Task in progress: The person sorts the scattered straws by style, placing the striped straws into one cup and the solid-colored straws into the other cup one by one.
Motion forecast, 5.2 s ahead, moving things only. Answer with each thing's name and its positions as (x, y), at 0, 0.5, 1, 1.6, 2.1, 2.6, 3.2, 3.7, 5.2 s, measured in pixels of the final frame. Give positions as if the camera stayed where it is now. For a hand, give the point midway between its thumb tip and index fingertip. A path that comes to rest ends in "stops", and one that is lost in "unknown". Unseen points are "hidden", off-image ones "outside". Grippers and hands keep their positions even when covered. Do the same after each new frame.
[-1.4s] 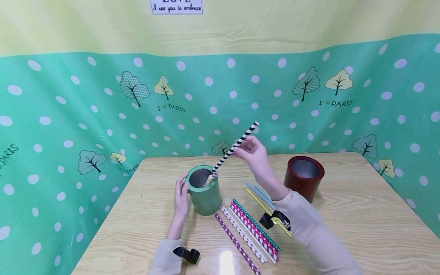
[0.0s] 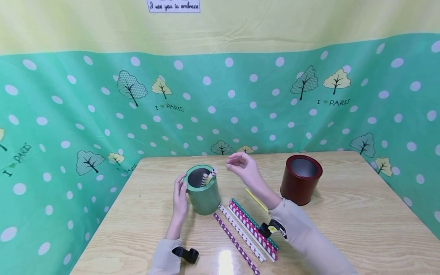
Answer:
right hand: (225, 163) (229, 181) (233, 197) (238, 206) (240, 211) (242, 215) (243, 217) (242, 218) (242, 210)

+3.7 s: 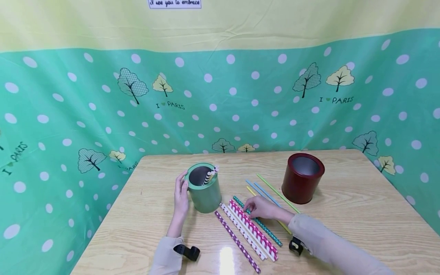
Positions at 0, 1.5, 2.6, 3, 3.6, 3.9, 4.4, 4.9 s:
teal polka-dot straw: (257, 221) (254, 217) (245, 198) (242, 186) (239, 174) (239, 163) (238, 149) (227, 151)
right hand: (244, 216) (243, 208) (240, 188) (239, 179) (238, 167) (239, 158) (239, 147) (227, 149)

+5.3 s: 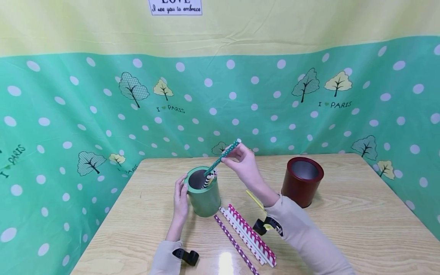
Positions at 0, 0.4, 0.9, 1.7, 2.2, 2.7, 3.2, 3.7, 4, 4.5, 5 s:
teal polka-dot straw: (221, 159) (214, 170) (205, 181) stops
right hand: (222, 156) (220, 158) (225, 167) (227, 197) (231, 205) (234, 213) (239, 218) (240, 221) stops

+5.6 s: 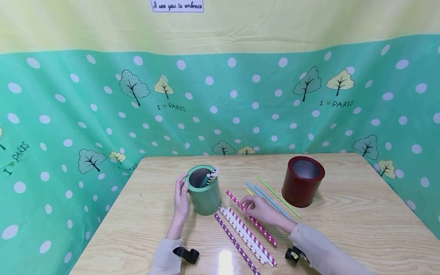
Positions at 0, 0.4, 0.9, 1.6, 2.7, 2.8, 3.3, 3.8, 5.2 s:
magenta straw with white spots: (252, 218) (250, 211) (249, 204) (245, 186) (235, 168) (234, 167) (226, 164) (214, 170) (196, 172)
right hand: (240, 211) (240, 202) (241, 193) (240, 176) (236, 164) (235, 163) (225, 163) (215, 168) (223, 193)

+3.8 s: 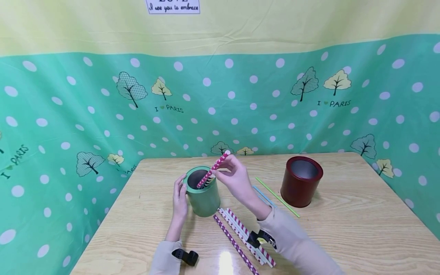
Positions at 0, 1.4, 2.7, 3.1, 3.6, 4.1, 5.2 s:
magenta straw with white spots: (212, 171) (194, 174) stops
right hand: (212, 169) (221, 194) (233, 221) (234, 224) stops

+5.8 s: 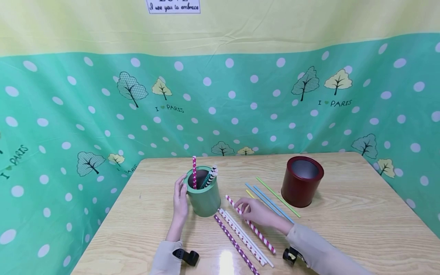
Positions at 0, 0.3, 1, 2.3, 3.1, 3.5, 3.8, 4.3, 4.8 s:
pink and white striped straw: (250, 224) (249, 219) (242, 205) (229, 169) (224, 155) (219, 163) (213, 171) stops
right hand: (236, 214) (235, 208) (233, 193) (230, 166) (226, 153) (225, 156) (228, 158) (227, 180) (225, 194)

